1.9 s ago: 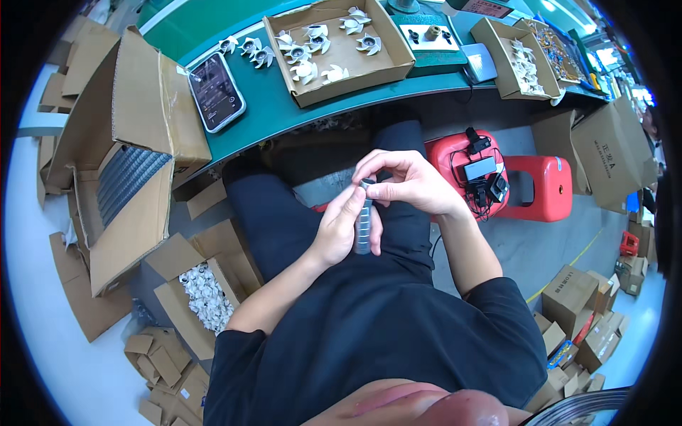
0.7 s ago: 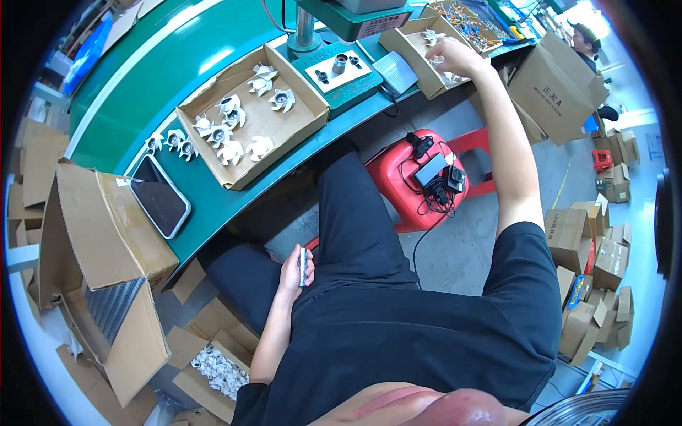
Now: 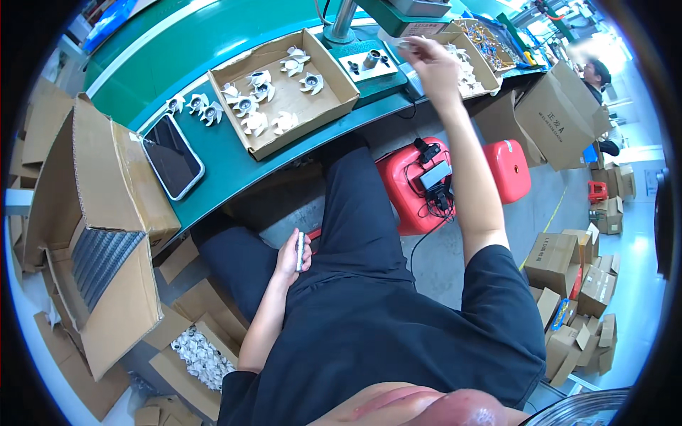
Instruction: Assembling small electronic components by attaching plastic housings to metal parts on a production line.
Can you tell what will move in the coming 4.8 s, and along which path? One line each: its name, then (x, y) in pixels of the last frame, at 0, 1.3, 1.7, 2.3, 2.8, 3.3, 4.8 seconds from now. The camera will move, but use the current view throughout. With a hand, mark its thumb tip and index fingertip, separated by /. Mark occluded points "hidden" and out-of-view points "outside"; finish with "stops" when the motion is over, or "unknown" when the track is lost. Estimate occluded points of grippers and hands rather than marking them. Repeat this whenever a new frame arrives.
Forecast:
stack of gray metal rings: (300, 251) (292, 247) (292, 242) (296, 245) (307, 227) (301, 238) (295, 253)
white plastic fan impeller: (392, 40) (382, 54) (398, 47) (296, 90) stops
small gray metal ring: hidden hidden hidden hidden (343, 154) (372, 53) hidden
left hand: (293, 229)/(308, 242) (279, 227)/(295, 235) (281, 224)/(298, 231) (287, 227)/(305, 234) (311, 208)/(329, 218) (305, 221)/(318, 229) (296, 238)/(305, 243)
right hand: (409, 52)/(414, 40) (423, 44)/(418, 37) (406, 40)/(401, 37) (339, 89)/(341, 60) (345, 162)/(339, 141) (363, 62)/(372, 52) (377, 37)/(374, 46)

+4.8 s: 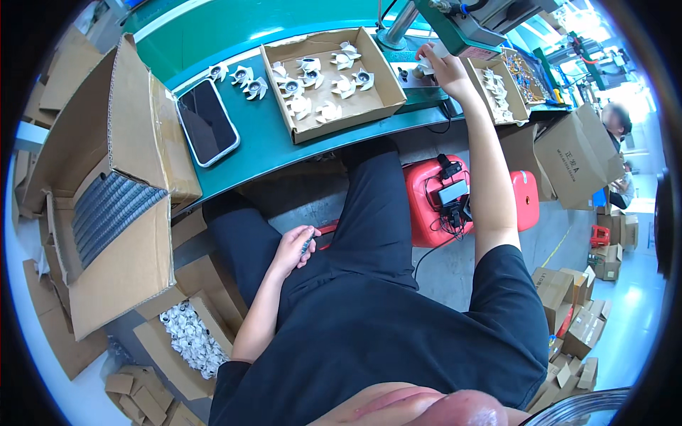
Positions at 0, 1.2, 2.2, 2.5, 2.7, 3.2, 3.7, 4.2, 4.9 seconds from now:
stack of gray metal rings: (307, 244) (306, 244) (319, 233) (326, 225) (322, 220) (316, 227) stops
white plastic fan impeller: (425, 64) (332, 71) stops
small gray metal ring: hidden hidden hidden (333, 206) (411, 107) (420, 65) (420, 66) (420, 66) hidden
white plastic fan impeller: hidden hidden hidden hidden hidden hidden hidden (495, 78) (427, 66)
left hand: (310, 229)/(318, 236) (308, 228)/(317, 236) (316, 216)/(330, 227) (325, 208)/(339, 220) (323, 203)/(335, 213) (320, 213)/(328, 221) (322, 214)/(328, 222) stops
right hand: (426, 49)/(420, 57) (440, 53)/(435, 54) (333, 196)/(326, 177) (341, 213)/(335, 199) (411, 114)/(416, 102) (412, 67)/(421, 63) (503, 78)/(508, 80) (494, 79)/(503, 79) (430, 71)/(430, 61)

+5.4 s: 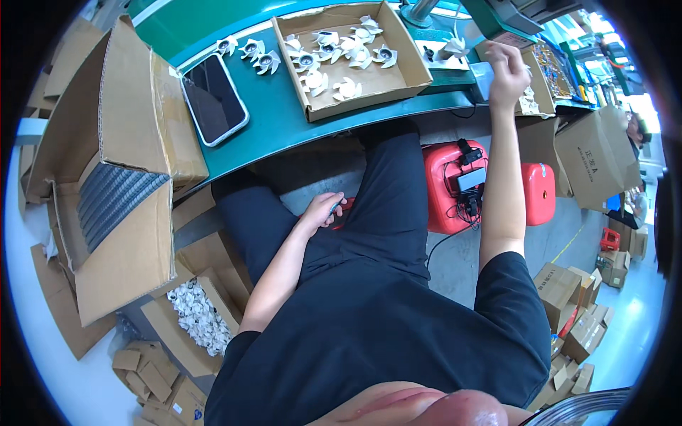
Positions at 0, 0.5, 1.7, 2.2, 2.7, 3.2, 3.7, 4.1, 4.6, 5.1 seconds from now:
small gray metal ring: hidden hidden (467, 64) (439, 45) (442, 46) (442, 46) hidden hidden hidden hidden
white plastic fan impeller: hidden hidden hidden hidden (511, 80) (472, 47) (451, 48) (453, 42) (452, 46) (378, 90)
right hand: (480, 48)/(481, 40) (456, 45)/(456, 37) (452, 76)/(459, 63) (441, 49)/(448, 44) (507, 82)/(510, 81) (480, 43)/(472, 37) (454, 39)/(451, 44) (467, 33)/(458, 35) (444, 52)/(451, 36) (418, 71)/(428, 54)

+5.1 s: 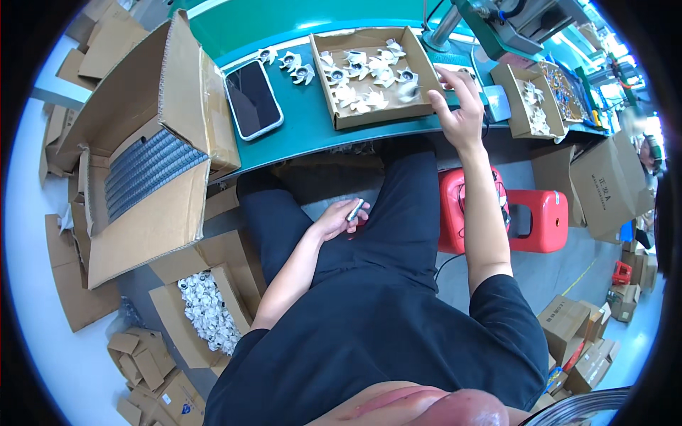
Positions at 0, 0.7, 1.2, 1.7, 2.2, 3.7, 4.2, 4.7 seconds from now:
stack of gray metal rings: (355, 210) (371, 208) (349, 226) (353, 221) (352, 217) (347, 216) stops
white plastic fan impeller: hidden hidden hidden (531, 91) (475, 60) (468, 70) (465, 69) (405, 97)
left hand: (357, 201)/(366, 208) (375, 194)/(392, 201) (354, 214)/(366, 220) (357, 209)/(367, 216) (356, 205)/(367, 212) (352, 204)/(361, 209) stops
right hand: (436, 91)/(445, 76) (462, 90)/(467, 82) (509, 69)/(512, 67) (529, 89)/(530, 86) (480, 70)/(482, 63) (490, 75)/(489, 64) (473, 78)/(467, 66) (487, 60)/(479, 54)

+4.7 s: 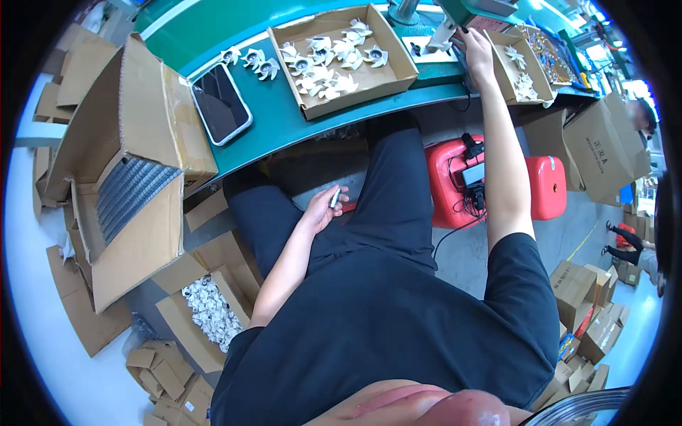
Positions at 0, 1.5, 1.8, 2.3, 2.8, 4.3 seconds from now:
stack of gray metal rings: (335, 199) (355, 192) (348, 197) (341, 205) (337, 205) (338, 198)
white plastic fan impeller: hidden hidden hidden (509, 46) (439, 42) hidden
left hand: (335, 186)/(345, 190) (358, 184)/(374, 187) (350, 188)/(365, 191) (344, 195)/(357, 198) (341, 195)/(353, 199) (337, 191)/(350, 187)
right hand: (461, 29)/(453, 23) (431, 44)/(437, 39) (493, 40)/(500, 39) (510, 49)/(515, 45) (442, 47)/(441, 33) (392, 72)/(402, 51)

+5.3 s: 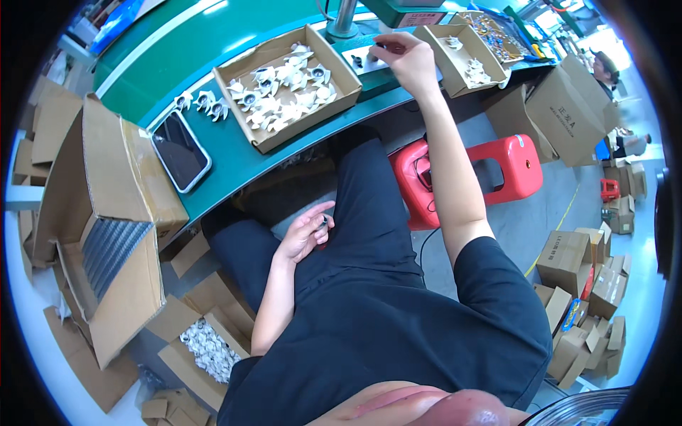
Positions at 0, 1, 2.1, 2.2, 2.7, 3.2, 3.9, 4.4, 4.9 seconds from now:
white plastic fan impeller: (453, 43) (453, 47) (382, 45) (382, 46) (379, 44) (383, 48) stops
left hand: (321, 216)/(334, 203) (318, 209)/(325, 202) (312, 208)/(320, 203) (313, 207)/(321, 203) (314, 207)/(321, 203) (312, 208)/(319, 203) stops
right hand: (378, 49)/(382, 40) (451, 43)/(459, 42) (381, 33)/(379, 47) (381, 33)/(377, 47) (376, 33)/(380, 45) (402, 36)/(398, 39) (385, 59)/(373, 44) (439, 20)/(425, 17) (401, 35)/(396, 38)

